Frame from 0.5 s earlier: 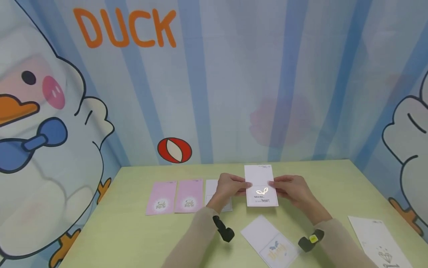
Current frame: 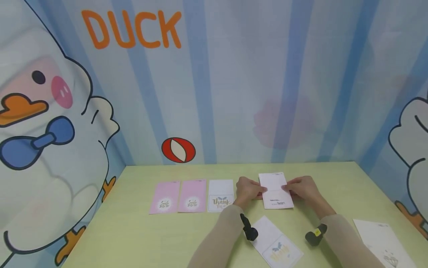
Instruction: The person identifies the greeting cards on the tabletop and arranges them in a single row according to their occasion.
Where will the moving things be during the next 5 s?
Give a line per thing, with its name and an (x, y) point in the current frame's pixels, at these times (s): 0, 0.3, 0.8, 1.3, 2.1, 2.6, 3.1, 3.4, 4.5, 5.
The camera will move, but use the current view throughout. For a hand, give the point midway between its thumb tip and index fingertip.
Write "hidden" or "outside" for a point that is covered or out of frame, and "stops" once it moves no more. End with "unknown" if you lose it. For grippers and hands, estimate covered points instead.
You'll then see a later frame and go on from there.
white and gold Thank You card: (274, 243) (274, 243) (274, 243) (274, 243) (274, 243) (275, 244) (272, 245) (273, 244) (264, 238) (255, 211)
left hand: (260, 184) (263, 185) (263, 188) (262, 186) (257, 213) (255, 229) (258, 234) (258, 235) (254, 220) (242, 201)
right hand: (280, 183) (283, 185) (284, 187) (284, 186) (263, 203) (263, 223) (260, 231) (261, 231) (265, 219) (265, 199)

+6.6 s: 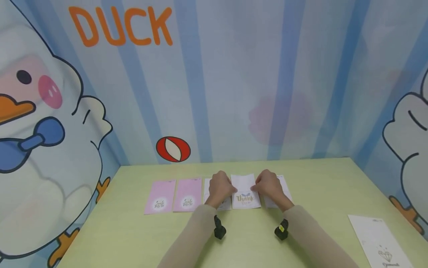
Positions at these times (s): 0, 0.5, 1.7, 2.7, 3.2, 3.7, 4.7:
white greeting card with diamond design: (379, 242) (379, 242) (379, 242) (384, 244) (382, 250) (370, 244) hidden
left hand: (233, 186) (232, 186) (344, 221) (356, 226) (352, 232) (342, 224) unknown
right hand: (251, 185) (252, 184) (343, 209) (359, 221) (353, 223) (355, 219) unknown

